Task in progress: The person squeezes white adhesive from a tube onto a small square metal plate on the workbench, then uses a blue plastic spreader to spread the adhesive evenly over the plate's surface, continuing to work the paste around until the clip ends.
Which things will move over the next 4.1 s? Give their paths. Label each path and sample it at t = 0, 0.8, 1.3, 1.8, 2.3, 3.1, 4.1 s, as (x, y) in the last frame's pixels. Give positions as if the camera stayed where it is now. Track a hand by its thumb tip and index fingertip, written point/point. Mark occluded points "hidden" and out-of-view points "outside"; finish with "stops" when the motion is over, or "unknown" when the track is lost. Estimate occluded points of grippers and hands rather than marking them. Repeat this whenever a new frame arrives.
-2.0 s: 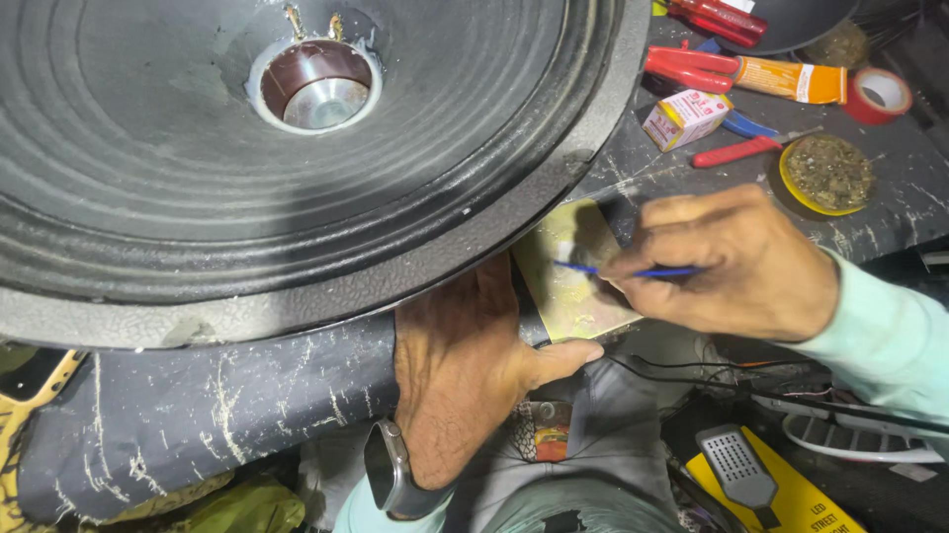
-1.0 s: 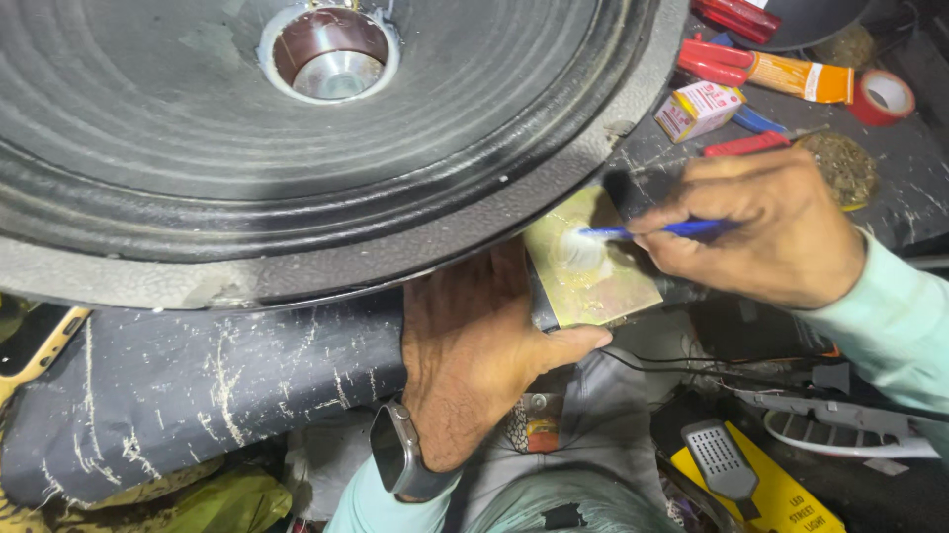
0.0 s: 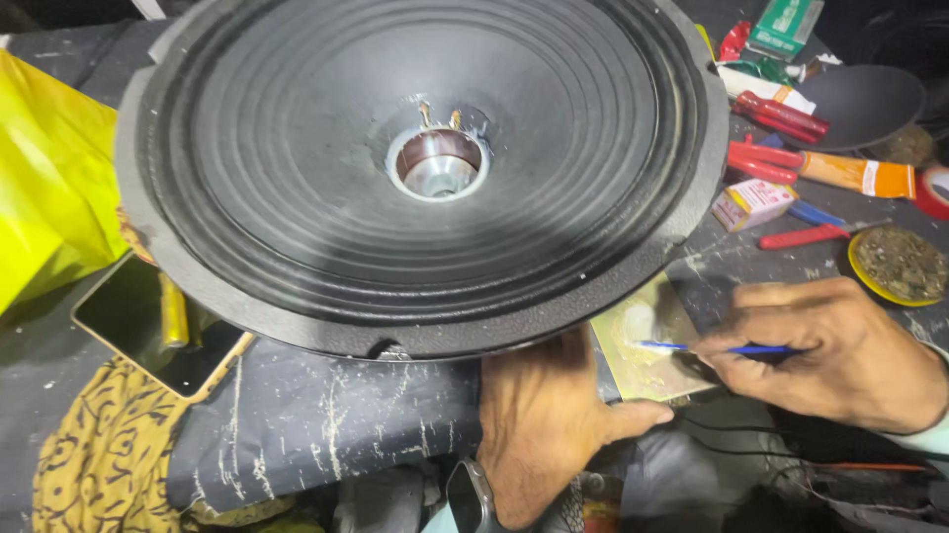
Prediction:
blue plastic spreader: (715, 348) (708, 334) (704, 336) (735, 298) (721, 331) (726, 319) (744, 338)
left hand: (664, 420)/(593, 305) (661, 416)/(576, 284) (666, 421)/(582, 300) (671, 420)/(586, 293) (677, 421)/(603, 293) (675, 423)/(584, 289) (682, 422)/(584, 286)
right hand: (716, 363)/(704, 338) (707, 349)/(690, 328) (706, 354)/(692, 336) (733, 315)/(721, 295) (718, 348)/(704, 329) (727, 339)/(710, 325) (736, 342)/(728, 326)

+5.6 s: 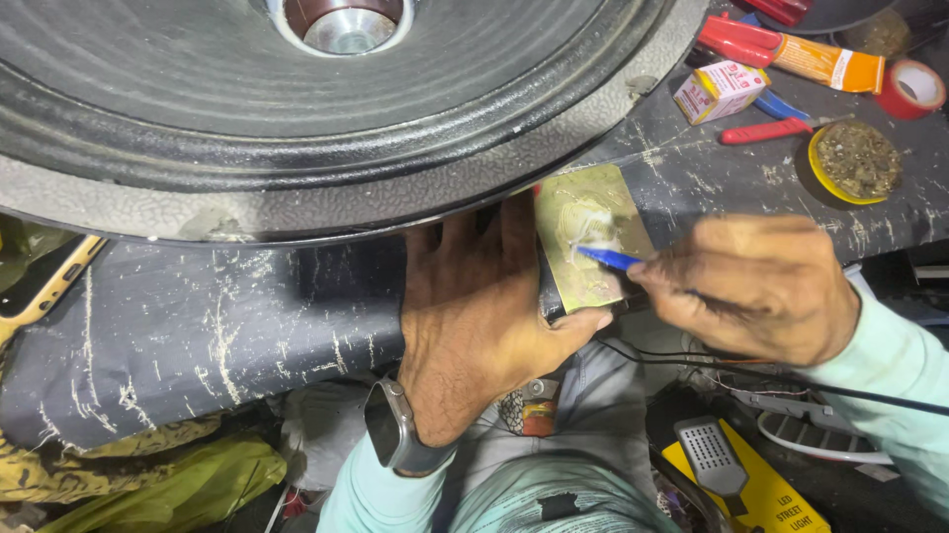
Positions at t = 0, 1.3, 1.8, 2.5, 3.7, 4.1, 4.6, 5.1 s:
blue plastic spreader: (641, 268) (662, 248) (677, 250) (679, 238) (715, 198) (687, 237) (681, 246) (681, 247)
left hand: (604, 323)/(552, 189) (592, 318)/(565, 208) (599, 309)/(525, 170) (596, 318)/(530, 184) (594, 314)/(576, 193) (595, 314)/(584, 208) (595, 319)/(578, 203) (592, 322)/(543, 196)
right hand: (652, 285)/(642, 268) (670, 270)/(670, 244) (679, 268)/(669, 249) (683, 252)/(675, 236) (720, 200)/(720, 175) (680, 245)/(678, 227) stops

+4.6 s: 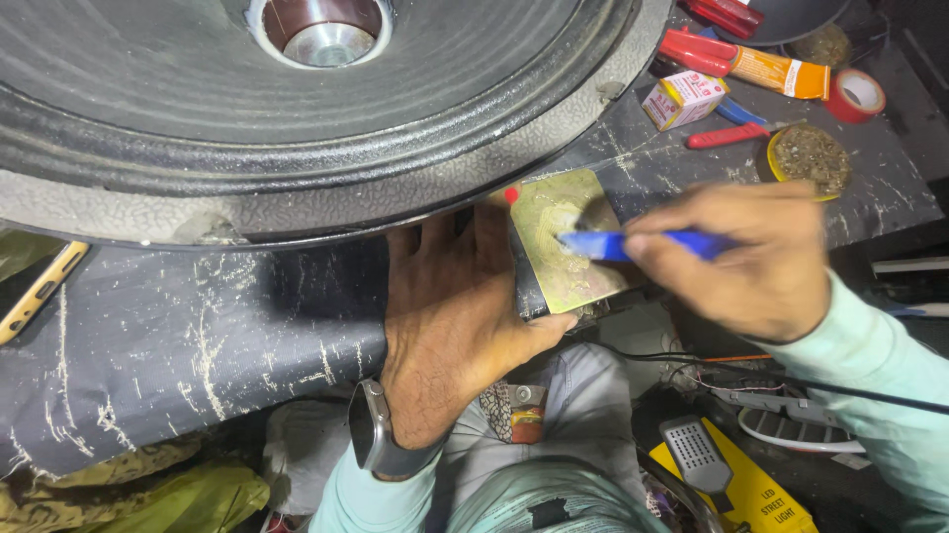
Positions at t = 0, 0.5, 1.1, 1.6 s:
left hand: (575, 318)/(554, 207) (572, 322)/(520, 201) (579, 319)/(536, 203) (576, 327)/(512, 207)
right hand: (650, 246)/(644, 232) (655, 248)/(649, 230) (646, 268)/(642, 247) (647, 271)/(640, 251)

